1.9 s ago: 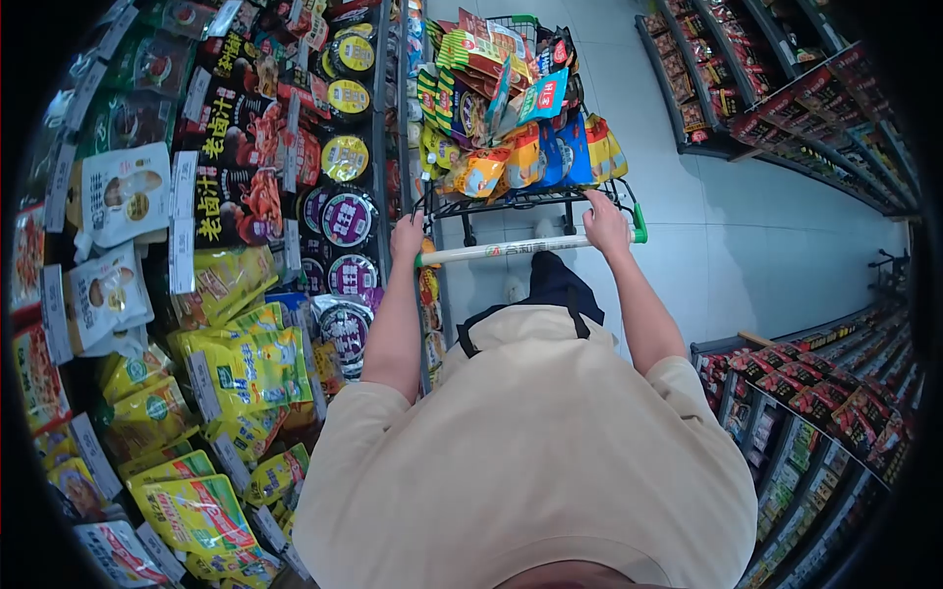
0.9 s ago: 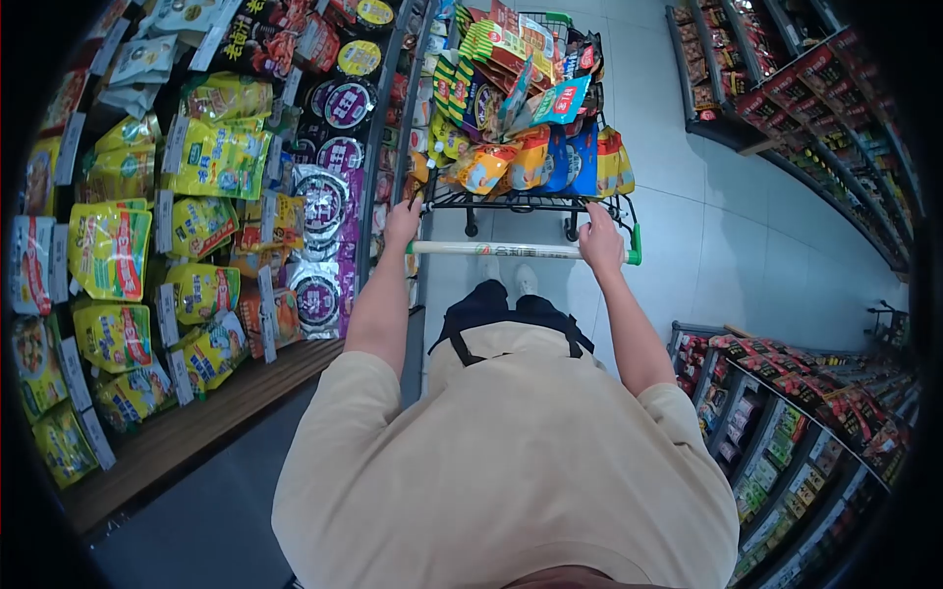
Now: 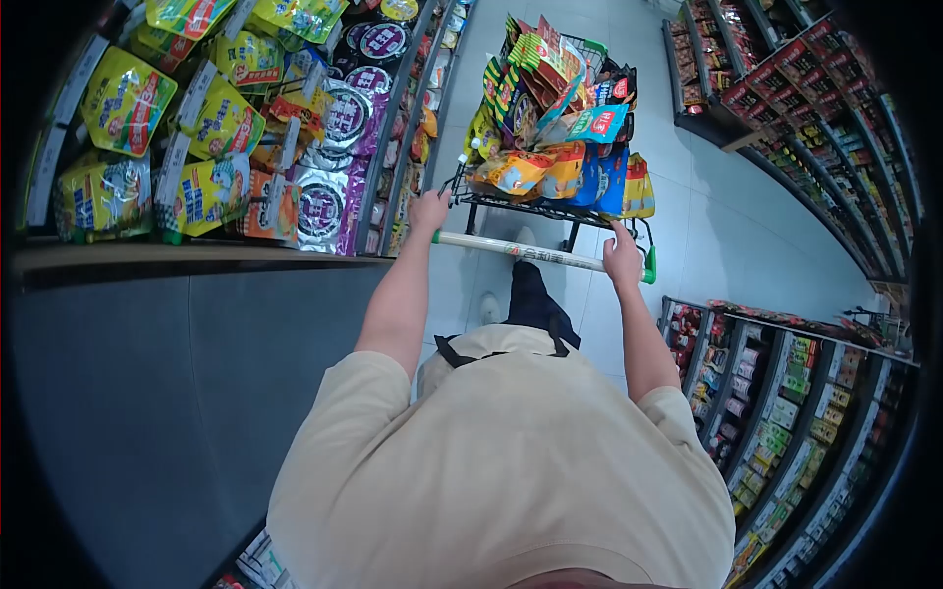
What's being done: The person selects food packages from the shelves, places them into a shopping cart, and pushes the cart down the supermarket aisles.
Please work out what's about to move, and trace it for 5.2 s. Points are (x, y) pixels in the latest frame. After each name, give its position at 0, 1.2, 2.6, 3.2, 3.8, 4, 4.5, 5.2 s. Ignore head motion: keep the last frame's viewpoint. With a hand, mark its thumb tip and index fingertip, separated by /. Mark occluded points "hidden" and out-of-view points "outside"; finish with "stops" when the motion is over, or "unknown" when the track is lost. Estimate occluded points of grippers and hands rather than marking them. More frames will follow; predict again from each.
shopping cart loaded with snack packages: (554, 144) (520, 332) (460, 476) (455, 507) (457, 533) (457, 540) (458, 555) (457, 585)
left hand: (448, 192)/(439, 200) (418, 360)/(415, 363) (390, 472)/(389, 467) (391, 501)/(390, 496) (397, 526)/(396, 523) (398, 533)/(398, 529) (404, 544)/(402, 540) (411, 573)/(408, 567)
right hand: (611, 240)/(615, 223) (562, 408)/(567, 393) (498, 520)/(502, 513) (491, 542)/(494, 535) (488, 560)/(491, 556) (487, 565)/(490, 561) (488, 578)/(491, 573) outside

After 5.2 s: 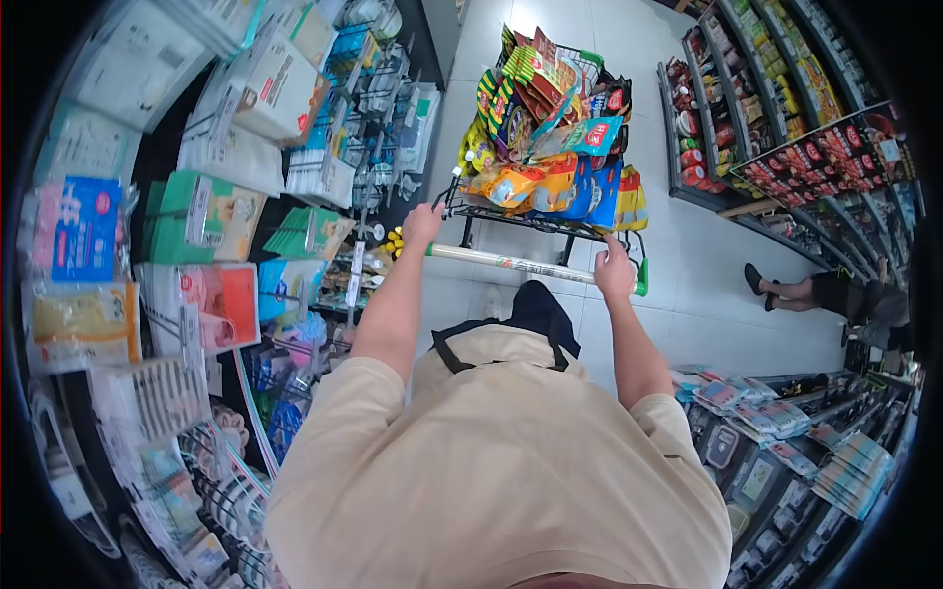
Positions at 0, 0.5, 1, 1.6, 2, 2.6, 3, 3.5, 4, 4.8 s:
shopping cart loaded with snack packages: (551, 159) (539, 219) (534, 292) (524, 348) (509, 398) (488, 451) (475, 472) (475, 492) (480, 520) (473, 549)
left hand: (443, 205)/(434, 216) (429, 268)/(420, 278) (421, 333)/(413, 346) (413, 380)/(406, 390) (408, 420)/(403, 426) (392, 454)/(385, 456) (388, 474)/(383, 473) (390, 489)/(387, 489) (399, 522)/(397, 520) (408, 543)/(410, 541)
right hand: (606, 253)/(608, 237) (592, 323)/(595, 304) (579, 386)/(584, 370) (563, 434)/(569, 419) (552, 467)/(558, 453) (521, 510)/(527, 500) (513, 524)/(518, 515) (511, 540)/(515, 532) (514, 557)/(518, 550) (512, 580)/(514, 574)

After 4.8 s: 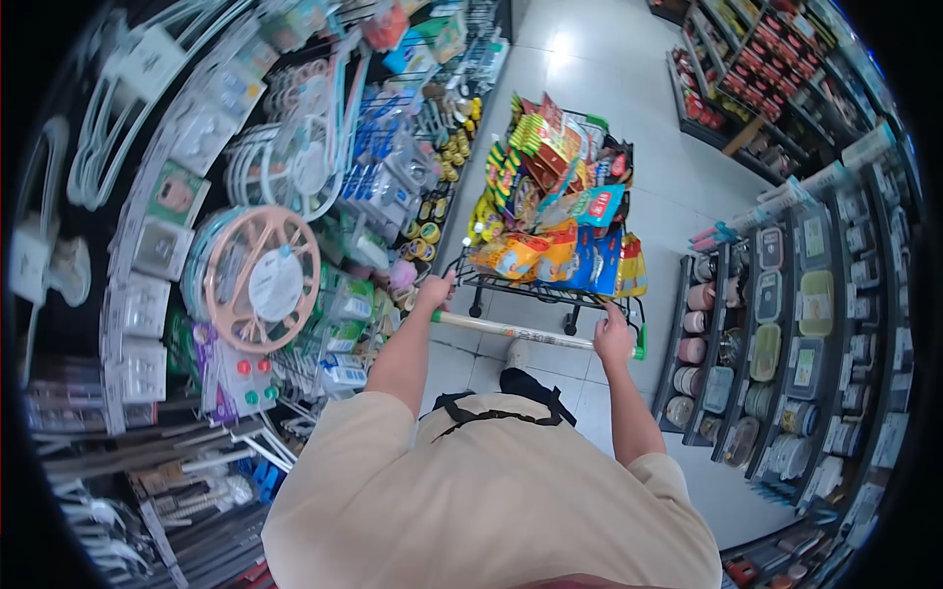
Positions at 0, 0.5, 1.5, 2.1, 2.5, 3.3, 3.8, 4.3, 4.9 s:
shopping cart loaded with snack packages: (554, 225) (529, 273) (530, 334) (533, 338) (530, 342) (527, 344) (523, 344) (520, 342) (509, 305)
left hand: (454, 271)/(451, 291) (437, 318)/(436, 338) (435, 368)/(434, 384) (432, 371)/(431, 384) (428, 379)/(428, 391) (419, 383)/(416, 384) (412, 380)/(408, 384) (411, 384)/(408, 388) (407, 358)/(406, 361)
right hand: (606, 320)/(608, 304) (592, 374)/(596, 357) (587, 429)/(592, 412) (586, 433)/(591, 416) (582, 438)/(587, 421) (576, 441)/(581, 425) (571, 437)/(579, 419) (569, 435)/(575, 419) (572, 401)/(577, 382)

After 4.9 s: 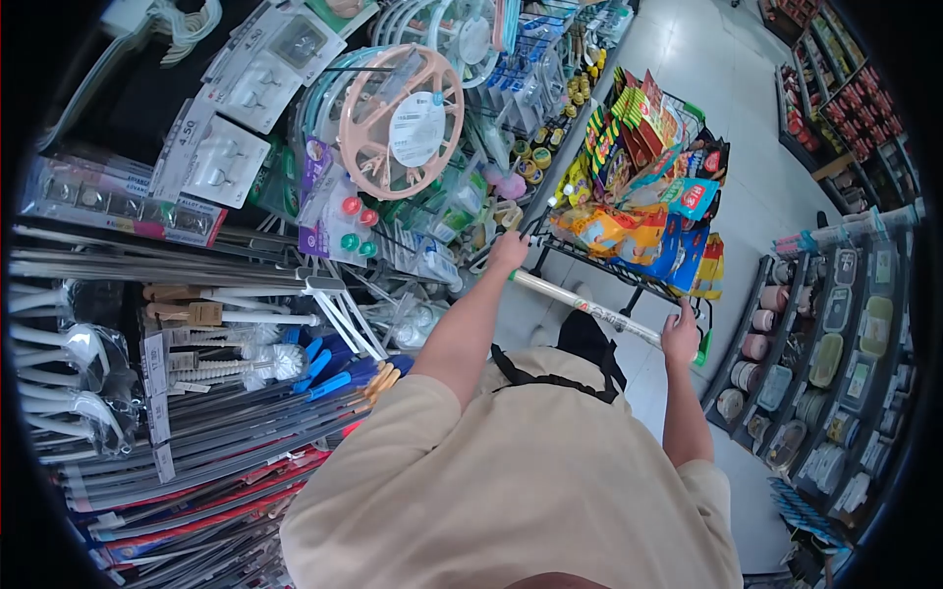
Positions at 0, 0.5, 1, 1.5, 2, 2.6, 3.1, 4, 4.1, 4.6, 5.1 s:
shopping cart loaded with snack packages: (641, 206) (646, 185) (652, 159) (648, 142) (652, 123) (660, 106) (662, 96) (664, 81) (666, 81) (668, 78) (666, 71)
left hand: (527, 238)/(521, 244) (545, 207)/(534, 205) (592, 210)/(590, 191) (590, 183)/(588, 171) (594, 151)/(590, 143) (604, 130)/(599, 125) (608, 119)/(604, 115) (617, 100)/(612, 97) (618, 100)/(613, 97) (618, 95)/(613, 93) (611, 88)/(608, 89)
right hand: (676, 317)/(683, 300) (683, 282)/(689, 266) (682, 249)/(686, 237) (677, 226)/(683, 217) (687, 203)/(690, 192) (694, 184)/(697, 175) (696, 172)/(698, 164) (699, 154)/(700, 145) stops

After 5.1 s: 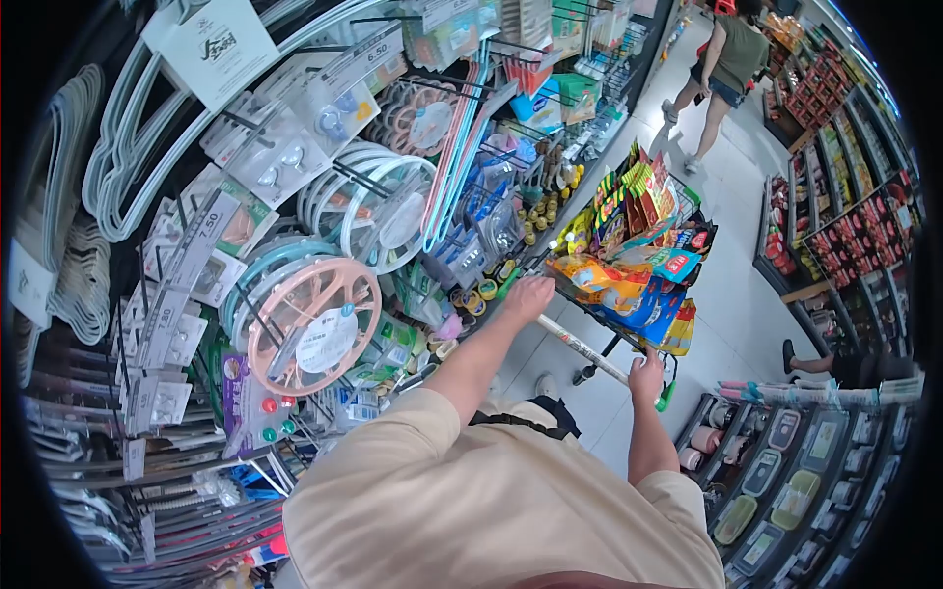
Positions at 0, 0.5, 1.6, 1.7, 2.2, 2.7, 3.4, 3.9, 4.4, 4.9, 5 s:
shopping cart loaded with snack packages: (629, 264) (630, 261) (646, 251) (647, 251) (645, 257) (644, 260) (650, 264) (647, 266) stops
left hand: (552, 290)/(549, 287) (570, 330)/(560, 314) (591, 312)/(576, 294) (592, 313)/(575, 295) (591, 319)/(573, 301) (591, 323)/(575, 301) (602, 307)/(595, 291) outside outside outside outside
right hand: (642, 360)/(649, 345) (651, 356)/(658, 343) (667, 329)/(672, 321) (667, 329)/(671, 321) stops

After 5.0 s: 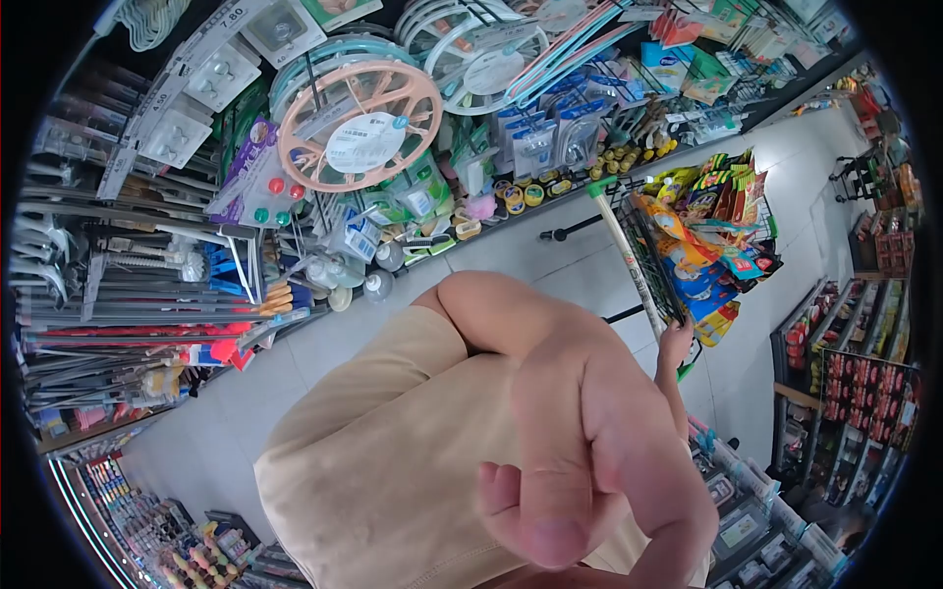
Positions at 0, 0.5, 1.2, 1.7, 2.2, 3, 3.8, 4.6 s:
shopping cart loaded with snack packages: (693, 247) (696, 246) (689, 239) (688, 239) (690, 241) (699, 246) (710, 245) (715, 246)
left hand: (591, 542)/outside (637, 508)/(528, 588) (607, 489)/(554, 551) (641, 472)/(517, 563) (626, 472)/(611, 476) (696, 252)/(699, 240) (630, 225)/(634, 205) (637, 216)/(635, 197)

